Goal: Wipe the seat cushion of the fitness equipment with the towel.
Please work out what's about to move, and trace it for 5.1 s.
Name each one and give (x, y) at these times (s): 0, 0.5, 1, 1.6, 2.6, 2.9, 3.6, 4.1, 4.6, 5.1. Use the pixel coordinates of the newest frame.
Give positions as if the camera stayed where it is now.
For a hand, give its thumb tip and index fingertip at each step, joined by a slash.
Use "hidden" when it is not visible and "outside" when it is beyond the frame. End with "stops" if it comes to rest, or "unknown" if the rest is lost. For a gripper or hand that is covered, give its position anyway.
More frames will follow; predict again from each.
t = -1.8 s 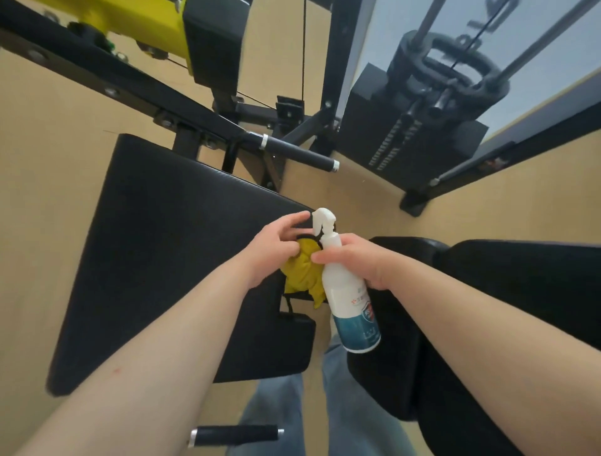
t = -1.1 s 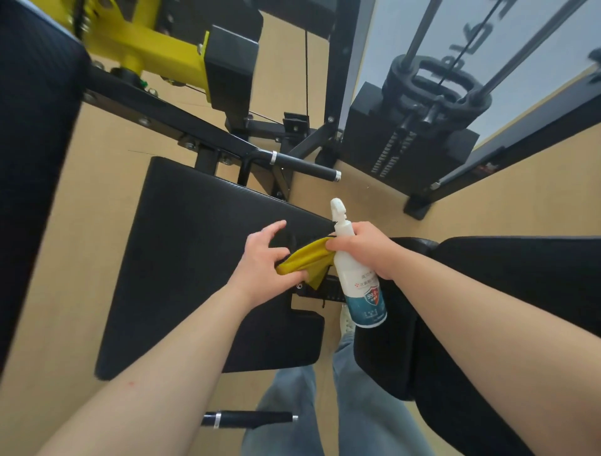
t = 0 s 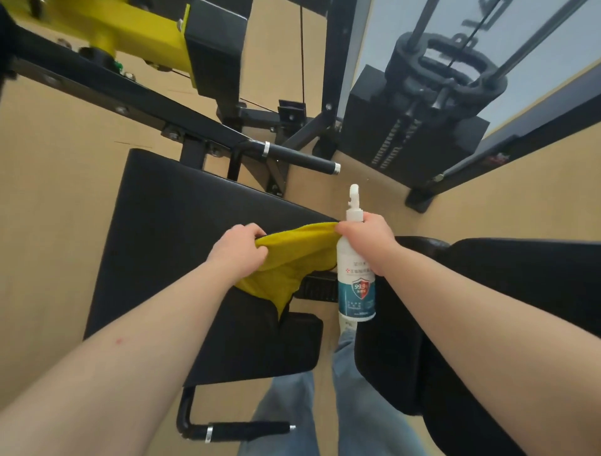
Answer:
yellow towel: (286, 259) (275, 246) (290, 234) (247, 226) (289, 234) (264, 230) (153, 196) (170, 203) (144, 244) (150, 244)
white spray bottle with teal label: (356, 263) (351, 261) (356, 256) (331, 258) (345, 255) (319, 257) (249, 241) (255, 229) (251, 263) (268, 279)
left hand: (265, 243)/(264, 232) (300, 252)/(310, 223) (351, 243)/(353, 217) (276, 218)/(255, 179) (345, 253)/(351, 218) (288, 227)/(288, 200) (193, 180)/(158, 153) (204, 158)/(174, 140) (161, 224)/(109, 218) (171, 197)/(116, 189)
right hand: (336, 223)/(345, 221) (337, 223)/(344, 228) (348, 220)/(350, 226) (316, 219)/(330, 212) (329, 217)/(334, 214) (297, 222)/(301, 212) (214, 214)/(223, 208) (225, 201)/(233, 199) (214, 239)/(219, 231) (231, 261)/(229, 248)

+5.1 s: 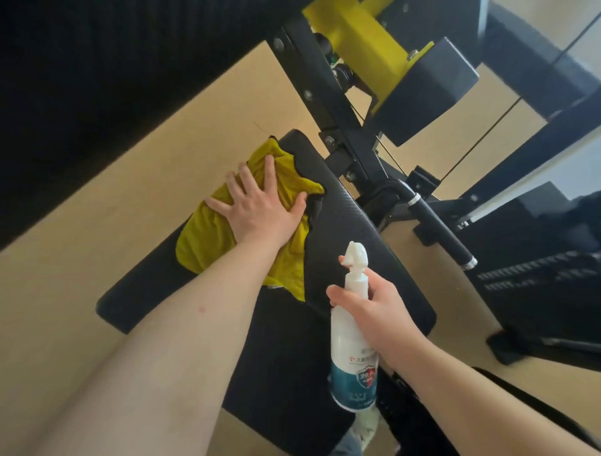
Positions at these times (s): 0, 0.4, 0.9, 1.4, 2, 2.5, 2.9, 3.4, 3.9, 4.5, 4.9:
yellow towel: (254, 218) (212, 255) (171, 318) (174, 298) (269, 408) (279, 356) (277, 280) (302, 394) (297, 369) (320, 352) (343, 332)
white spray bottle with teal label: (355, 337) (292, 386) (235, 436) (301, 385) (361, 440) (373, 437) (378, 416) (399, 435) (383, 448) (403, 435) (408, 428)
left hand: (303, 189)/(263, 153) (243, 249)/(212, 208) (191, 321)/(151, 281) (216, 294)/(190, 254) outside/(340, 423) (309, 379)/(318, 343) (302, 302)/(309, 271) (346, 427)/(359, 404) (306, 413)/(324, 387) (337, 396)/(341, 370) (362, 370)/(370, 335)
right hand: (328, 288)/(332, 274) (264, 337)/(267, 312) (207, 377)/(211, 362) (278, 329)/(285, 304) (345, 378)/(350, 354) (361, 374)/(371, 349) (365, 357)/(376, 332) (383, 374)/(391, 346) (359, 383)/(371, 367) (386, 371)/(397, 349) (396, 365)/(410, 350)

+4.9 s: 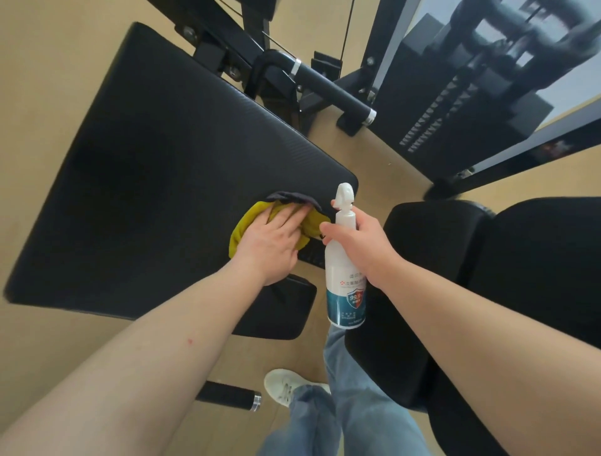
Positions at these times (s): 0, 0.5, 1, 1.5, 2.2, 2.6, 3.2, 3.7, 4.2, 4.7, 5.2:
yellow towel: (277, 222) (265, 298) (189, 240) (244, 276) (77, 256) (162, 291) (94, 256) (230, 250) (186, 200) (158, 120) (285, 206)
white spray bottle with teal label: (346, 265) (329, 276) (292, 293) (286, 306) (228, 297) (229, 332) (211, 314) (289, 249) (279, 259) (288, 208) (352, 197)
left hand: (302, 245)/(303, 215) (290, 326)/(290, 311) (212, 249)/(199, 210) (278, 313)/(253, 260) (95, 251)/(23, 243) (214, 301)/(162, 289) (92, 223)/(11, 206) (280, 255)/(253, 203) (216, 192)/(178, 135) (209, 118)/(156, 74) (336, 223)/(331, 183)
right hand: (321, 222)/(330, 205) (301, 232)/(312, 208) (260, 251)/(264, 227) (249, 266)/(254, 259) (181, 263)/(183, 232) (184, 302)/(190, 293) (164, 287)/(164, 255) (256, 213)/(254, 195) (246, 226)/(247, 206) (257, 170)/(260, 147) (322, 157)/(327, 148)

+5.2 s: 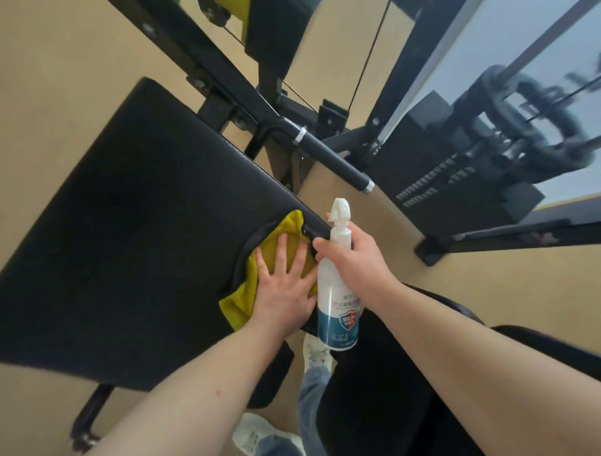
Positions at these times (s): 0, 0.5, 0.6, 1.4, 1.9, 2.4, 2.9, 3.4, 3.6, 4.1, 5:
yellow towel: (272, 268) (253, 220) (238, 208) (270, 221) (303, 245) (166, 207) (231, 298) (183, 244) (126, 184) (76, 248) (77, 394)
white spray bottle with teal label: (339, 284) (294, 289) (286, 280) (361, 252) (362, 268) (310, 293) (292, 317) (262, 301) (261, 283) (238, 317) outside
left hand: (322, 292)/(322, 250) (290, 225)/(274, 176) (264, 202)/(245, 153) (326, 215)/(308, 213) (343, 260)/(345, 221) (187, 213)/(141, 169) (276, 320)/(259, 273) (201, 233)/(161, 193) (128, 165)/(75, 143) (52, 239)/(19, 246) (49, 401)/(52, 409)
right hand: (314, 238)/(320, 230) (266, 245)/(268, 242) (256, 237)/(260, 232) (344, 200)/(352, 201) (343, 217)/(350, 216) (286, 240)/(294, 236) (261, 271)/(270, 247) (229, 258)/(235, 248) (228, 241)/(232, 222) (201, 275)/(208, 247) outside/(100, 441)

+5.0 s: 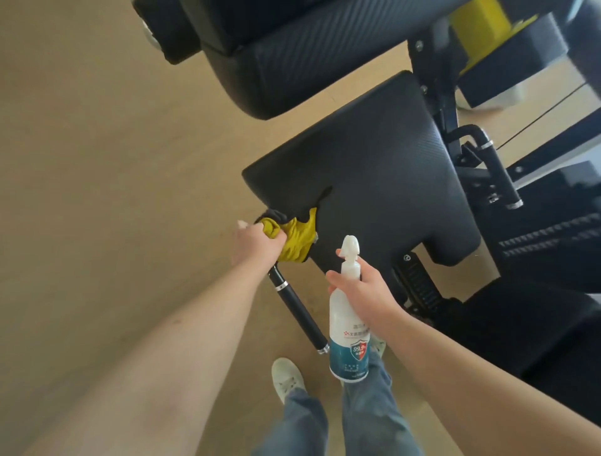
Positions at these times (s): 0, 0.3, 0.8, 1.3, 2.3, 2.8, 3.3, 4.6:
yellow towel: (289, 235) (260, 287) (252, 331) (285, 351) (303, 295) (319, 326) (313, 311) (376, 251)
white spray bottle with teal label: (349, 318) (335, 370) (323, 381) (350, 418) (360, 380) (363, 378) (360, 378) (459, 311)
left hand: (280, 229)/(268, 238) (250, 263)/(247, 267) (256, 304)/(251, 306) (271, 342)/(288, 336) (296, 281)/(291, 287) (318, 320)/(312, 319) (310, 296)/(311, 300) (375, 249)/(388, 251)
right hand: (328, 271)/(333, 252) (301, 322)/(309, 309) (296, 336)/(303, 323) (318, 367)/(325, 354) (335, 339)/(343, 331) (342, 341)/(347, 332) (346, 342)/(349, 334) (435, 253)/(443, 225)

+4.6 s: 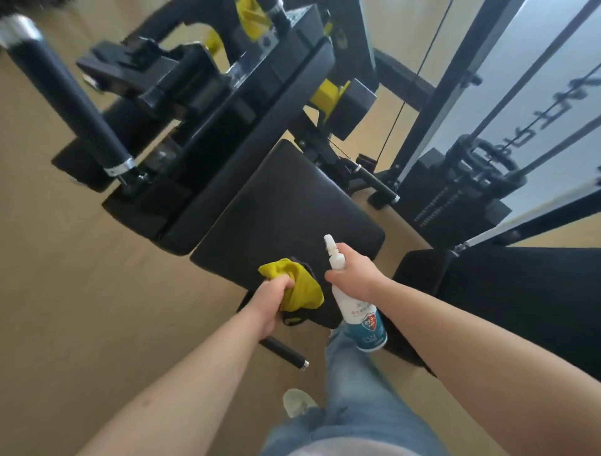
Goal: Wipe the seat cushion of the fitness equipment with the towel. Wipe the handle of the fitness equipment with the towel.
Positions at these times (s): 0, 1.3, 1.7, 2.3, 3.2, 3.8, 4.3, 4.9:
yellow towel: (294, 285) (366, 142) (363, 173) (369, 181) (378, 187) (383, 188) (370, 166) (388, 153)
white spray bottle with teal label: (355, 301) (401, 221) (400, 219) (404, 217) (406, 216) (410, 219) (414, 212) (411, 198)
left hand: (292, 284)/(302, 281) (366, 162)/(364, 140) (357, 174)/(362, 164) (364, 183)/(372, 176) (377, 189)/(373, 182) (380, 187)/(378, 184) (361, 168)/(367, 165) (397, 148)/(393, 152)
right hand: (328, 272)/(329, 250) (393, 195)/(394, 196) (395, 195)/(395, 196) (401, 197)/(402, 195) (400, 199)/(403, 195) (405, 201)/(405, 192) (406, 192)/(407, 187) (395, 177)/(395, 170)

